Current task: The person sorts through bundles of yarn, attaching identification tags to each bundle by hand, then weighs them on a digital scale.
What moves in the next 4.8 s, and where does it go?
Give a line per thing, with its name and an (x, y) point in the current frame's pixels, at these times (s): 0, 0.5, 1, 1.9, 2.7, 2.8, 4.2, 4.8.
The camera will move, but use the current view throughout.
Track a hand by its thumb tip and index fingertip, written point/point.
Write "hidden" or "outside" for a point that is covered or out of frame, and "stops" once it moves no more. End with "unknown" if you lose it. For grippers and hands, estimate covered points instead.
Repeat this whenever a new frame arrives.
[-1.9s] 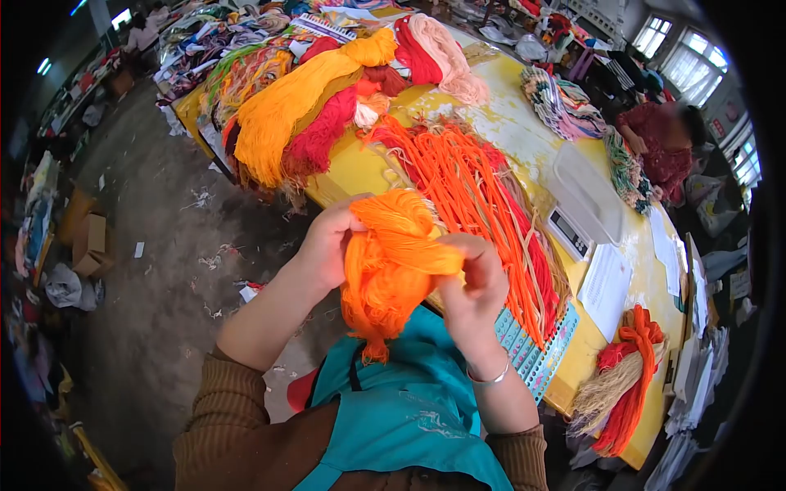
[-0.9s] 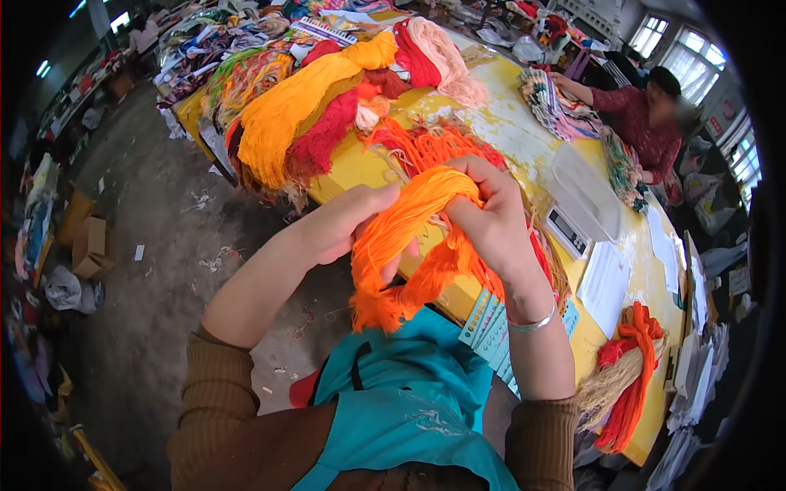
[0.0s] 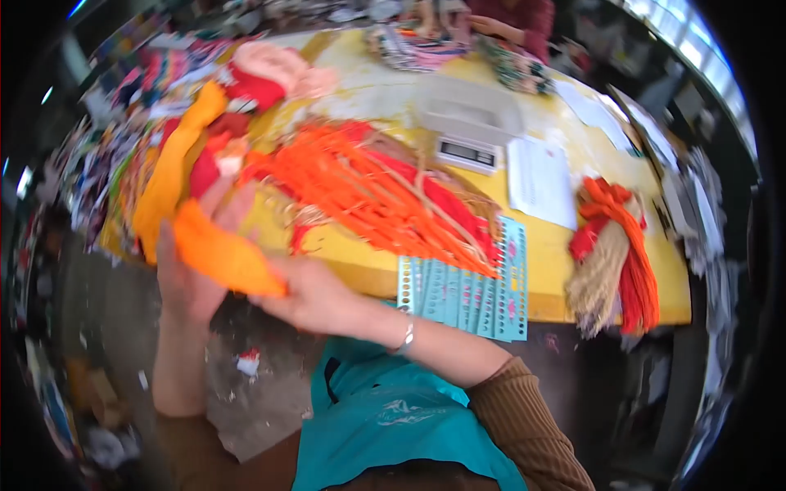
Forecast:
large orange yarn skein: (224, 255) (230, 291) (341, 305) (349, 266) (344, 274) (344, 276) (328, 263) (338, 265)
left hand: (155, 220)/(226, 181) (140, 246)/(152, 237) (309, 254)/(317, 259) (375, 265)/(378, 259) (352, 253)/(387, 249) (354, 254)/(385, 249) (339, 254)/(363, 246) (341, 246)/(365, 233)
right hand: (255, 298)/(247, 265) (423, 241)/(422, 217) (530, 193)/(535, 182) (522, 176)/(531, 170) (388, 262)/(383, 265) (391, 262)/(385, 265) (481, 167)/(483, 163) (368, 264)/(366, 260)

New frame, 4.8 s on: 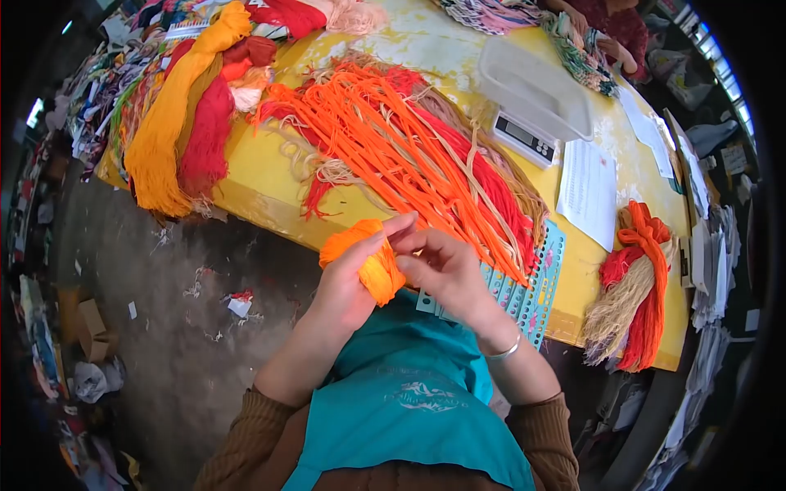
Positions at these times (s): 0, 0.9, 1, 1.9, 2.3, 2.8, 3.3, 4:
large orange yarn skein: (365, 254) (366, 274) (367, 275) (370, 274) (374, 277) (374, 277) (369, 277) (380, 284)
left hand: (375, 233)/(405, 218) (405, 282)/(414, 257) (405, 282)/(412, 254) (402, 278)/(413, 257) (396, 264)/(418, 255) (398, 273)/(417, 259) (396, 279)/(408, 275) (397, 269)/(428, 259)
right hand: (403, 261)/(401, 252) (428, 282)/(422, 283) (428, 284)/(423, 286) (432, 281)/(427, 285) (414, 291)/(414, 282) (421, 283)/(421, 285) (422, 292)/(415, 296) (417, 293)/(416, 289)

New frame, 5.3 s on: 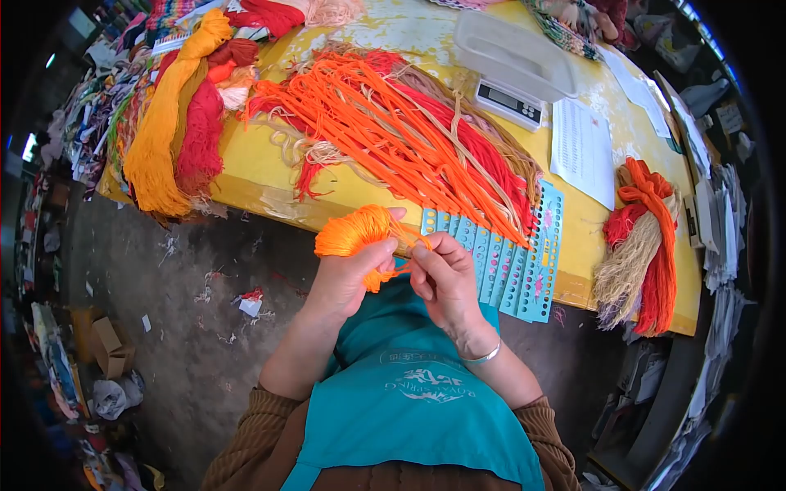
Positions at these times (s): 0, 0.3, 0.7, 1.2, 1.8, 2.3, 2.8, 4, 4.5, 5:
large orange yarn skein: (357, 237) (357, 238) (368, 241) (367, 241) (369, 247) (368, 244) (363, 238) (247, 296) (243, 292) (238, 287)
small bunch of orange yarn strands: (416, 238) (417, 239) (421, 238) (426, 237) (431, 231) (428, 238) (425, 239) (386, 8) (487, 28) (527, 44)
left hand: (391, 242)/(397, 214) (393, 243)/(397, 214) (376, 225)/(408, 220) (392, 236)/(409, 221) (376, 226)/(410, 224) (381, 232)/(403, 218) (399, 246)/(403, 218) (185, 309)/(187, 320) unknown
right hand: (421, 246)/(418, 253) (418, 250)/(418, 255) (405, 247)/(403, 243) (420, 246)/(423, 249) (439, 249)/(424, 243) (417, 248)/(418, 248) (417, 252)/(417, 252) unknown

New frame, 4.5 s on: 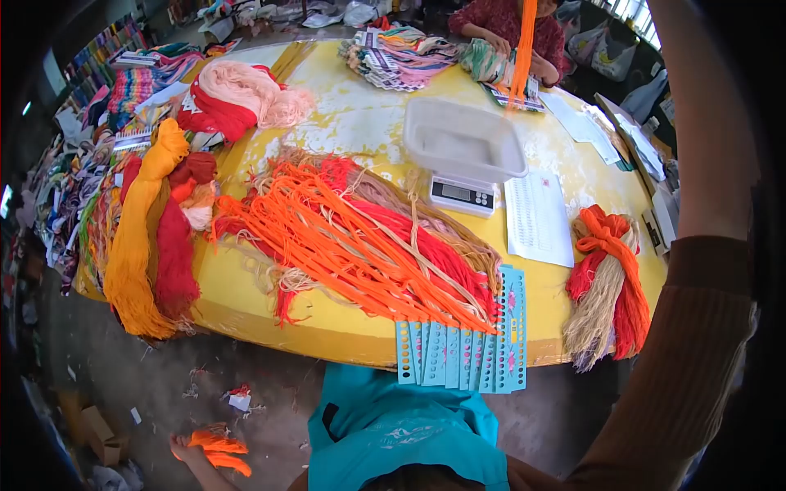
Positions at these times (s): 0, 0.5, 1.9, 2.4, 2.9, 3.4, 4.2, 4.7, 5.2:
large orange yarn skein: (237, 399) (233, 397) (325, 387) (341, 355) (339, 346) (336, 347) (334, 349) (336, 352) (367, 375)
small bunch of orange yarn strands: (438, 147) (475, 135) (489, 161) (489, 161) (484, 157) (487, 156) (478, 151) (483, 156) (483, 156)

